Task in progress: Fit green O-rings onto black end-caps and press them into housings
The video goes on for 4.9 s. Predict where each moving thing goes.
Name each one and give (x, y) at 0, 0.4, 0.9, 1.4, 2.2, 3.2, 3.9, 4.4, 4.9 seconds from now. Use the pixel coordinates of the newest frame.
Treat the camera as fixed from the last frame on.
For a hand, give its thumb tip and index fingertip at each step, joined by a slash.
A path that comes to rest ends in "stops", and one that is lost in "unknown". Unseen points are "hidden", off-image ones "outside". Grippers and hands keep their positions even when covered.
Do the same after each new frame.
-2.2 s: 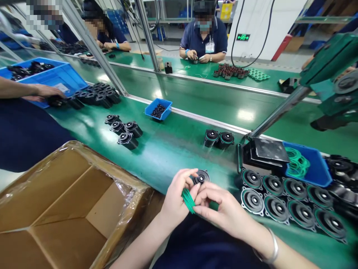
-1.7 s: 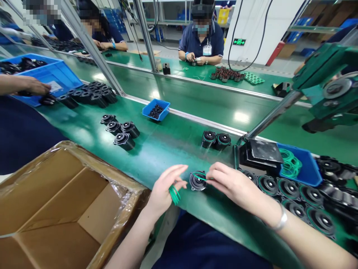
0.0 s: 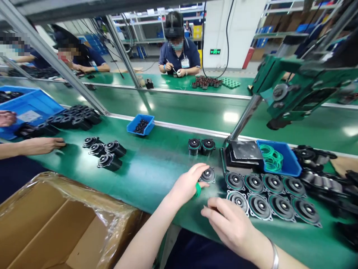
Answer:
black round housing: (207, 176) (209, 157) stops
black round housing: (110, 162) (110, 162) (150, 165) (194, 189) (191, 191) (188, 198) (192, 178) (195, 157) (195, 157)
black round housing: (115, 149) (115, 149) (115, 149) (115, 149) (115, 149) (115, 149) (115, 149) (115, 149) (144, 157)
bunch of green O-rings: (198, 190) (160, 162) (148, 180) (189, 212) (180, 209) (166, 214) (185, 197) (157, 151) (142, 168)
green O-ring: (207, 174) (209, 155) stops
green O-ring: hidden hidden hidden (191, 208) (194, 185) (188, 199) (192, 176) (195, 154) (195, 154)
left hand: (205, 183)/(207, 167) (161, 153)/(151, 143) (155, 170)/(150, 158) (194, 197)/(198, 181) (194, 203)/(190, 177) (180, 204)/(181, 200) (192, 186)/(192, 168) (160, 141)/(151, 131) (148, 161)/(147, 151)

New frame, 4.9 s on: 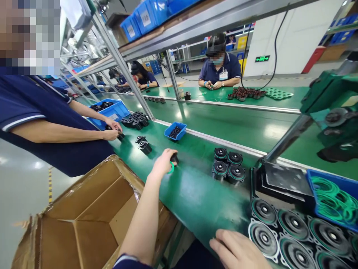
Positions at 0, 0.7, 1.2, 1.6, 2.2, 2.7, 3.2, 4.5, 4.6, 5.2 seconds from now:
black round housing: (174, 158) (202, 200) (197, 198) (200, 205) (195, 204) (195, 204) (198, 208) (200, 210) (203, 206) (209, 154)
bunch of green O-rings: (171, 167) (192, 222) (179, 221) (196, 225) (183, 224) (175, 236) (185, 221) (182, 230) (191, 223) (190, 160)
green O-ring: hidden hidden hidden hidden hidden (189, 226) (201, 204) (200, 209) (203, 205) (209, 151)
left hand: (177, 163)/(177, 154) (204, 214)/(197, 186) (190, 208)/(185, 184) (196, 213)/(195, 196) (190, 209)/(188, 195) (181, 225)/(191, 217) (200, 222)/(198, 193) (197, 229)/(198, 201) (202, 216)/(204, 191) (192, 153)/(191, 138)
right hand: (229, 255)/(215, 243) (211, 228)/(208, 204) (207, 213)/(206, 194) (201, 215)/(200, 193) (188, 236)/(190, 234) (190, 231)/(200, 232) (203, 210)/(207, 211) (204, 238)/(196, 233) (206, 243)/(198, 238) (213, 236)/(205, 235)

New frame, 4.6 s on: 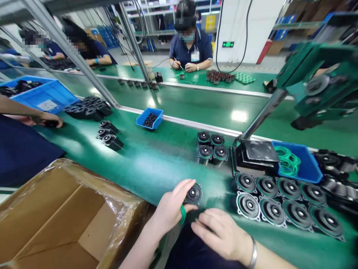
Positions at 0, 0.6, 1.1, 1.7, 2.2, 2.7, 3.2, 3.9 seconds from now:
black round housing: (193, 194) (192, 140) stops
black round housing: (112, 142) (112, 142) (141, 159) (196, 192) (196, 193) (196, 191) (197, 205) (199, 204)
bunch of green O-rings: (183, 214) (173, 149) (180, 172) (193, 216) (189, 231) (184, 206) (175, 222) (179, 216)
green O-ring: (193, 193) (192, 137) stops
green O-ring: hidden hidden hidden hidden (194, 226) (203, 188) (197, 200) (200, 205)
left hand: (193, 203)/(193, 179) (175, 141)/(171, 125) unknown
right hand: (203, 231)/(194, 228) (208, 219)/(199, 221) unknown

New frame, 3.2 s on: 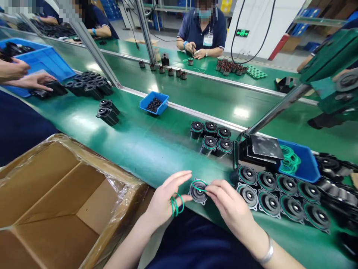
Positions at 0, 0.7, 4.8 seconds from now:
black round housing: (199, 191) (200, 190) (224, 161)
black round housing: (110, 107) (110, 107) (138, 123)
bunch of green O-rings: (177, 205) (180, 200) (135, 124)
green O-ring: (200, 187) (200, 191) (225, 159)
left hand: (191, 197)/(191, 179) (188, 191)/(197, 192) (142, 119)/(139, 118)
right hand: (211, 194)/(204, 190) (204, 207)/(206, 194) unknown

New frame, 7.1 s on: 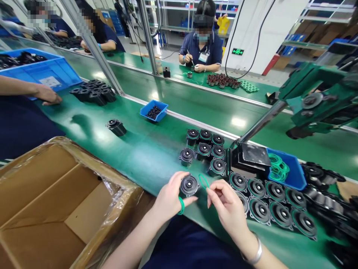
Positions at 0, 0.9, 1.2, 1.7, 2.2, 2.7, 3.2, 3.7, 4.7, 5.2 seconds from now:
black round housing: (189, 185) (192, 187) (191, 187) (216, 182) stops
black round housing: (116, 128) (116, 128) (116, 128) (116, 128) (117, 128) (172, 186) (194, 192) (190, 191) stops
bunch of green O-rings: (181, 205) (169, 200) (172, 206) (200, 198) (119, 133) (156, 198) (171, 212) (171, 211) (172, 207) (170, 201)
green O-ring: (204, 182) (191, 189) (190, 189) (216, 181) (219, 182) stops
left hand: (191, 199)/(187, 173) (186, 195)/(185, 190) (186, 196)/(185, 196) (208, 189)/(213, 188) (128, 123)/(117, 118) (167, 194)/(178, 179) (183, 204)/(189, 182) (182, 198)/(182, 174) (187, 200)/(188, 195) (184, 194)/(185, 192)
right hand: (210, 190)/(209, 196) (196, 195)/(198, 193) (197, 201)/(193, 198) (217, 207)/(210, 199) (216, 232)/(200, 224) (209, 218)/(200, 211) (196, 205)/(196, 190) (193, 217)/(192, 205) (194, 196)/(195, 197) (193, 195)/(195, 193)

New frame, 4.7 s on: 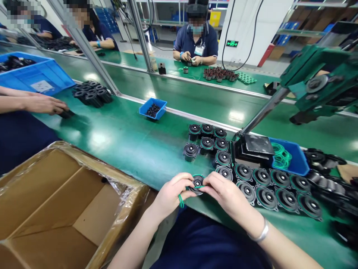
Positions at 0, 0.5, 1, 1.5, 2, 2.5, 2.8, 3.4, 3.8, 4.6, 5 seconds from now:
bunch of green O-rings: (181, 201) (179, 195) (178, 196) (179, 200) (179, 198) (190, 193) (193, 192) (190, 162) (182, 164) (182, 165) (181, 167)
green O-ring: hidden hidden hidden hidden hidden hidden hidden (221, 166) (222, 154) (194, 153) (195, 154)
left hand: (196, 193)/(196, 188) (192, 188)/(193, 185) (193, 194)/(191, 187) (194, 201)/(190, 191) (194, 197)/(191, 193) (194, 178)/(199, 170) (199, 178)/(202, 170) (198, 155)/(188, 142) (190, 159)/(184, 140) (189, 158)/(190, 156) (191, 161)/(190, 156)
right hand: (202, 189)/(203, 189) (201, 188)/(203, 186) (202, 192)/(201, 183) (202, 196)/(202, 183) (204, 196)/(201, 192) (197, 200)/(199, 199) (198, 197)/(201, 202) (228, 170)/(228, 178) (228, 156)/(229, 161) (199, 154)/(201, 155) (199, 159)/(200, 158)

